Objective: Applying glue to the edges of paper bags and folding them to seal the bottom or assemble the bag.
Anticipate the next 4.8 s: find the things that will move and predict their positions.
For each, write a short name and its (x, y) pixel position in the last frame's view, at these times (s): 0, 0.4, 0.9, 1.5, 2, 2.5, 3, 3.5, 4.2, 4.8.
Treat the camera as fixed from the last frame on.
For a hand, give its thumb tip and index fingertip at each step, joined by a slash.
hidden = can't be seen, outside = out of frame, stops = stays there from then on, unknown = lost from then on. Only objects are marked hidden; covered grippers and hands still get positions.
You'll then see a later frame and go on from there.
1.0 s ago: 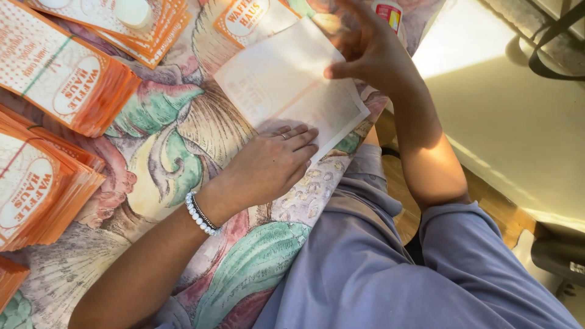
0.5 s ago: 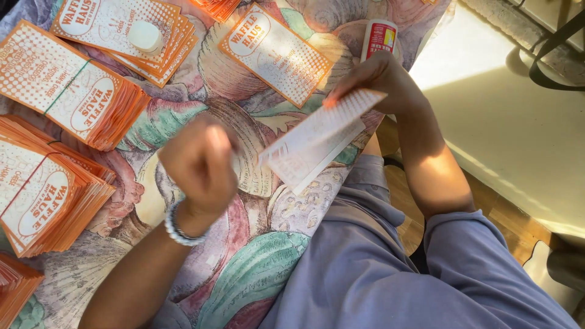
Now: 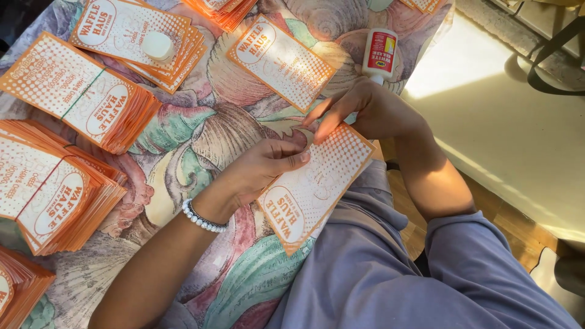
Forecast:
orange and white paper bag: (315, 186) (318, 120) (318, 136) (313, 153) (310, 156) (302, 152) (300, 139) (315, 151) (320, 124) (322, 127)
left hand: (311, 158)/(315, 162) (284, 125)/(292, 116) (294, 137)/(291, 121) (291, 139)/(291, 128) (287, 136)/(288, 127) (281, 128)/(279, 119) (267, 123)/(265, 111) (301, 137)/(297, 124) (264, 108)/(263, 108) (262, 109)/(262, 107)
right hand: (321, 141)/(320, 136) (395, 96)/(337, 53) (326, 134)/(354, 65) (344, 128)/(396, 59) (342, 128)/(389, 58) (331, 133)/(350, 73) (322, 124)/(332, 100) (335, 157)/(328, 87) (374, 104)/(422, 49) (379, 97)/(422, 52)

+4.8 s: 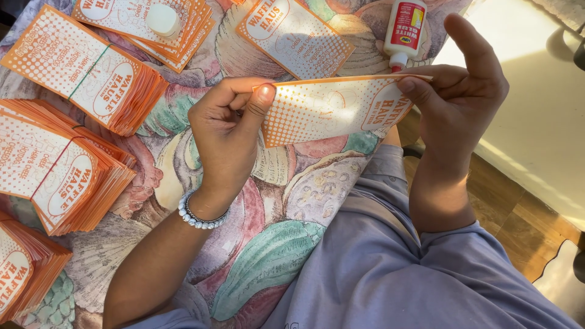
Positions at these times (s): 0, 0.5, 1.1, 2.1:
orange and white paper bag: (334, 110) (332, 114) (318, 157) (314, 155)
left hand: (267, 88)/(268, 87) (270, 93)/(271, 89) (315, 193)/(298, 148) (297, 196)/(290, 156)
right hand: (399, 77)/(453, 23) (393, 75)/(409, 62) (319, 123)/(315, 124) (320, 140)/(304, 124)

